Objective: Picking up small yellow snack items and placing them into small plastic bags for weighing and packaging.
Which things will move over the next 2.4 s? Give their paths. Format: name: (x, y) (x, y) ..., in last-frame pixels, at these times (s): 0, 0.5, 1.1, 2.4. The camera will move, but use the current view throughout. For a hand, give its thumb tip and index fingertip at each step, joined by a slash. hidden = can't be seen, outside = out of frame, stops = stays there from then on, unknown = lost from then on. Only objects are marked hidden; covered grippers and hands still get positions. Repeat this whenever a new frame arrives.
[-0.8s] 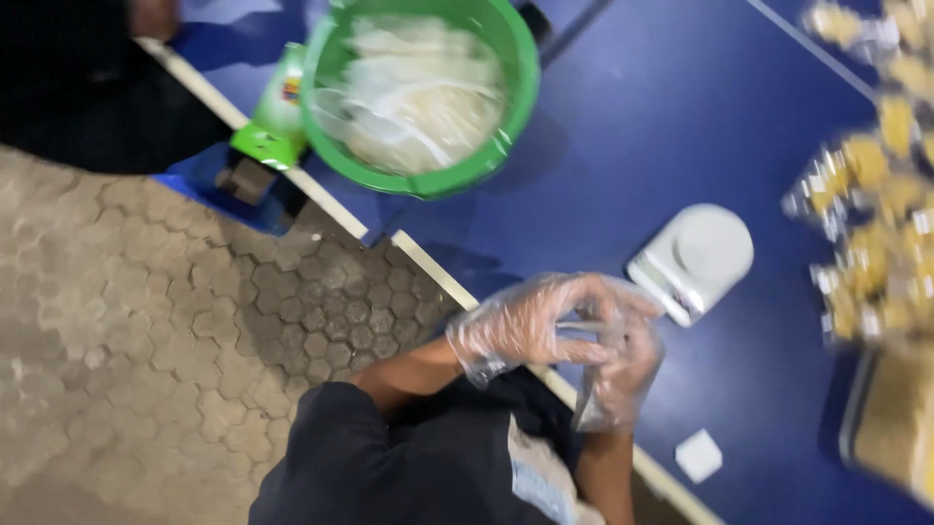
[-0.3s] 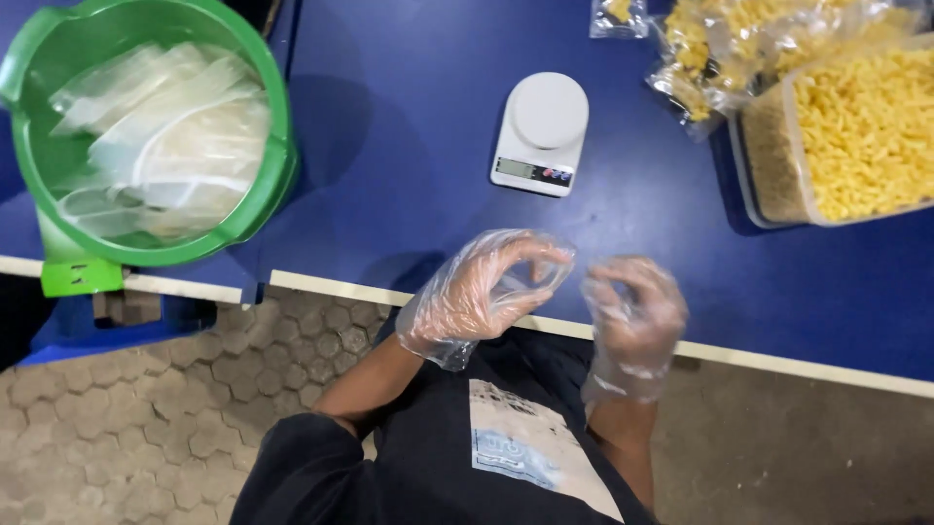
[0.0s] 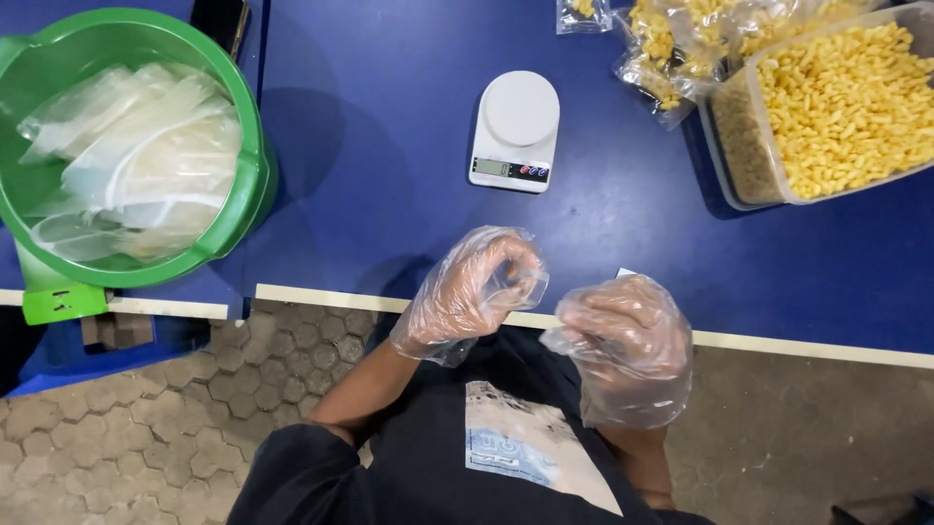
small clear plastic bag: (522, 280) (515, 288) (512, 287) (562, 275)
left hand: (537, 285)/(539, 265) (525, 266)/(533, 252) (493, 268)/(512, 261) (576, 273)/(578, 260)
right hand: (571, 339)/(583, 331) (513, 309)/(521, 300) (505, 314)/(494, 293) (785, 83)/(802, 94)

